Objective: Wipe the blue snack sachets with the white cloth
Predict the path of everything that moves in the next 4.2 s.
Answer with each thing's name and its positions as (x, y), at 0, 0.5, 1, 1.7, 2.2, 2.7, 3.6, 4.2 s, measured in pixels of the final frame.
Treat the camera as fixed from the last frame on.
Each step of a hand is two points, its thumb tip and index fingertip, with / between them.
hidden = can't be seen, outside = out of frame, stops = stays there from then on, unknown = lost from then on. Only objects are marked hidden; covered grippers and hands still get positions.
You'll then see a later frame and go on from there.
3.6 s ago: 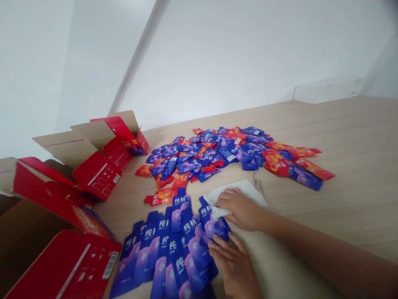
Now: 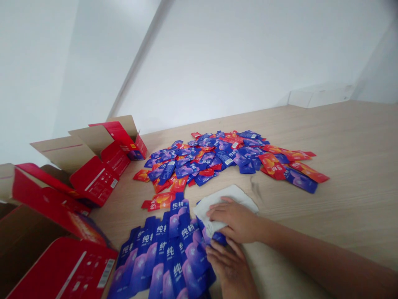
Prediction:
white cloth: (223, 206) (220, 214) (219, 217) (222, 209) (223, 209) (222, 209) (222, 209) (221, 214)
right hand: (220, 232)/(208, 224) (220, 243)/(208, 236) (223, 248)/(209, 242) (220, 235)/(208, 227) (221, 235)/(208, 227) (221, 235)/(208, 227) (220, 235)/(208, 227) (220, 243)/(211, 237)

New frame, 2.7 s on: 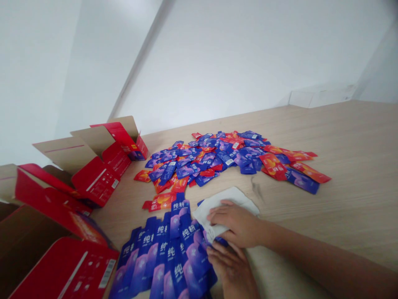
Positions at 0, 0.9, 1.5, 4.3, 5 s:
right hand: (222, 236)/(209, 227) (221, 236)/(209, 227) (222, 244)/(212, 238) unknown

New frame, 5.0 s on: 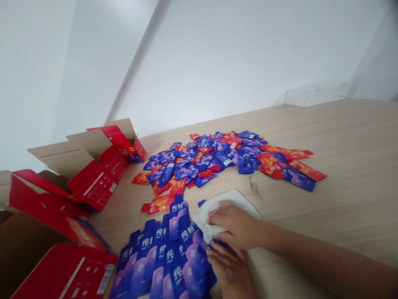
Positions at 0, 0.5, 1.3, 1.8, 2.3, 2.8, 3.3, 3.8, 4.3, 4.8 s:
left hand: (229, 258)/(222, 242) (227, 259)/(220, 242) (228, 257)/(222, 242) (228, 258)/(222, 242) (227, 259)/(221, 242) (229, 260)/(225, 243) (231, 261)/(222, 249) stops
right hand: (217, 238)/(209, 229) (218, 238)/(209, 228) (217, 238)/(209, 229) (217, 239)/(209, 228) (217, 239)/(209, 229) (219, 229)/(211, 221) (217, 248)/(209, 239) stops

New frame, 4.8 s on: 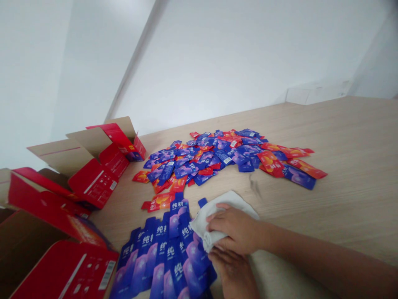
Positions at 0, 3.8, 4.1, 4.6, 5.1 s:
white cloth: (221, 215) (268, 198) (263, 201) stops
right hand: (217, 246)/(208, 236) (240, 188)/(244, 184) (244, 170)/(252, 166) (248, 162)/(256, 153) (252, 165)/(254, 160)

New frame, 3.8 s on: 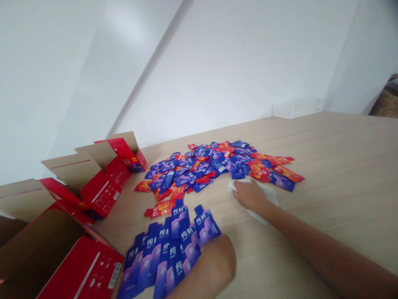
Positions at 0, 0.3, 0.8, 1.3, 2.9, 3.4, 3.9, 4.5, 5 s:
white cloth: (256, 199) (253, 203) (253, 203) (253, 203) (239, 197) (236, 205) (232, 208) (231, 202) (234, 201)
blue snack sachet: (244, 169) (244, 167) (244, 164) (245, 171) (226, 216) hidden hidden (227, 220) (226, 221)
right hand: (233, 193)/(236, 189) (236, 177)/(243, 173) (240, 170)/(246, 162) (242, 172)/(244, 168) (231, 210)/(225, 207) (231, 214)/(223, 211) (231, 219)/(222, 218) (229, 213)/(221, 214) (229, 213)/(221, 212)

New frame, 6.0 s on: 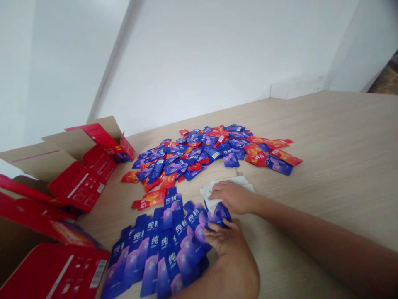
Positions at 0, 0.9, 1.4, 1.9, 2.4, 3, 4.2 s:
white cloth: (225, 190) (224, 191) (223, 196) (222, 202) (224, 194) (224, 192) (225, 198)
right hand: (221, 205)/(212, 204) (224, 202)/(212, 200) (222, 207)/(211, 206) (222, 217)/(214, 218) (220, 206)/(210, 204) (220, 207)/(211, 205) (224, 214)/(212, 209)

